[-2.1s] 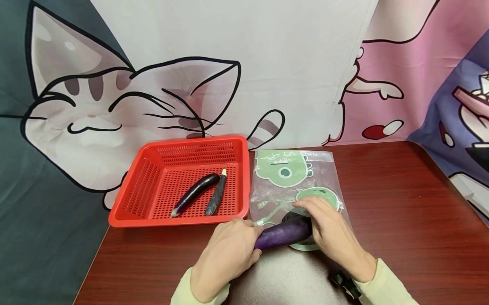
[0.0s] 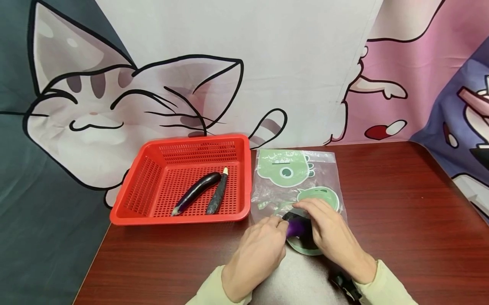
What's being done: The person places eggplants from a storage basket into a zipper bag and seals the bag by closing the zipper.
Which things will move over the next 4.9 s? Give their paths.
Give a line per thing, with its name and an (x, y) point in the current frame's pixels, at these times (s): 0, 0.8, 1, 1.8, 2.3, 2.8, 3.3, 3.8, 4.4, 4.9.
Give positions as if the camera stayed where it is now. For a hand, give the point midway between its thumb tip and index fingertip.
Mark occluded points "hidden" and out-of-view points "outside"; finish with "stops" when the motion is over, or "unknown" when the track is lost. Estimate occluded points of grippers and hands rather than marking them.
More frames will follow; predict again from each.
bright purple eggplant: (296, 227) (301, 223) (301, 223) (300, 218) stops
left hand: (280, 235) (294, 231) (295, 229) (297, 224) (296, 224) (298, 228) (296, 239) (291, 234) (270, 209) (239, 180)

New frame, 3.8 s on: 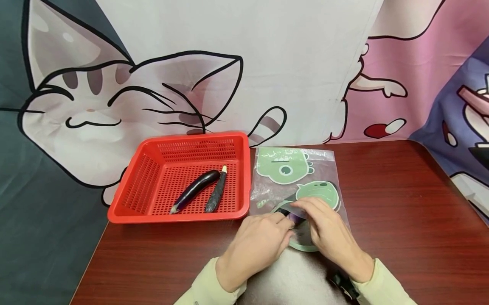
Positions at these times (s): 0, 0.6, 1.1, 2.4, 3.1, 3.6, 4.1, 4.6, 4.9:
left hand: (290, 233) (269, 208) (239, 178) (198, 164) (194, 180) (189, 189) (188, 195) (186, 200) (184, 200)

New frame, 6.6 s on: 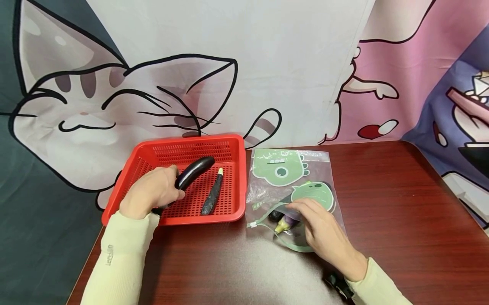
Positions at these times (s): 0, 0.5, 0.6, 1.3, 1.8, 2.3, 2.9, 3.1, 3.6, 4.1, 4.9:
long glossy dark eggplant: (183, 180) (185, 184) (186, 186) (199, 197) (212, 210) (227, 222) (237, 232) (242, 236) (251, 239) (257, 241) (266, 242)
left hand: (178, 189) (179, 194) (181, 195) (195, 206) (210, 218) (222, 228) (231, 242) (236, 244) (243, 247) (248, 250) (257, 252)

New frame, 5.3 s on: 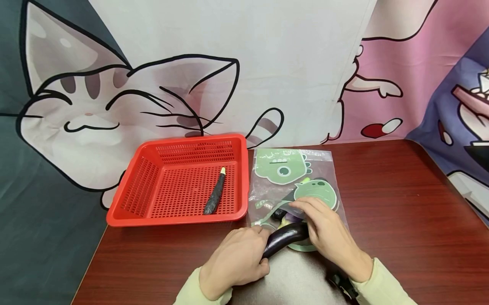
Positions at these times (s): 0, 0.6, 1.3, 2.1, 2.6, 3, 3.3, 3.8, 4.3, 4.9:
long glossy dark eggplant: (277, 241) (288, 233) (296, 230) (301, 226) (303, 225) (304, 224) (303, 220) (306, 213) (307, 208) (307, 205)
left hand: (264, 254) (272, 251) (282, 247) (292, 235) (293, 233) (293, 227) (290, 225) (293, 218) stops

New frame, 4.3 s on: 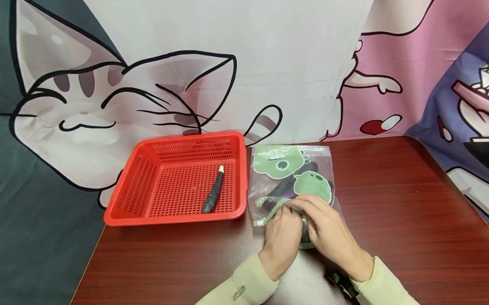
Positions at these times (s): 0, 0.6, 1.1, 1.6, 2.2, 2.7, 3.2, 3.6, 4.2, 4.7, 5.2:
left hand: (293, 211) (291, 213) (291, 219) (295, 222) (277, 198) (241, 166) (220, 154) (217, 166) (217, 183) (215, 191) (216, 192)

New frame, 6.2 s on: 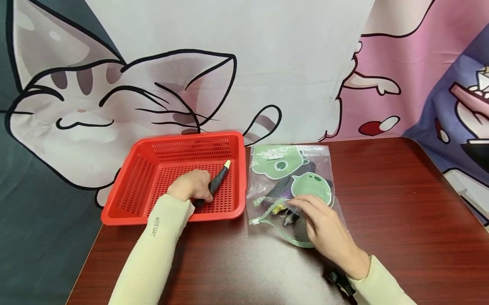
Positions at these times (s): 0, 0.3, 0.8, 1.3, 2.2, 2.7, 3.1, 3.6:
small matte dark eggplant with pale stem: (215, 184) (214, 181) (212, 174) (213, 171) (225, 183) (232, 189) (238, 195) (249, 208)
left hand: (206, 196) (205, 193) (202, 191) (204, 190) (214, 199) (223, 205) (227, 210) (234, 220)

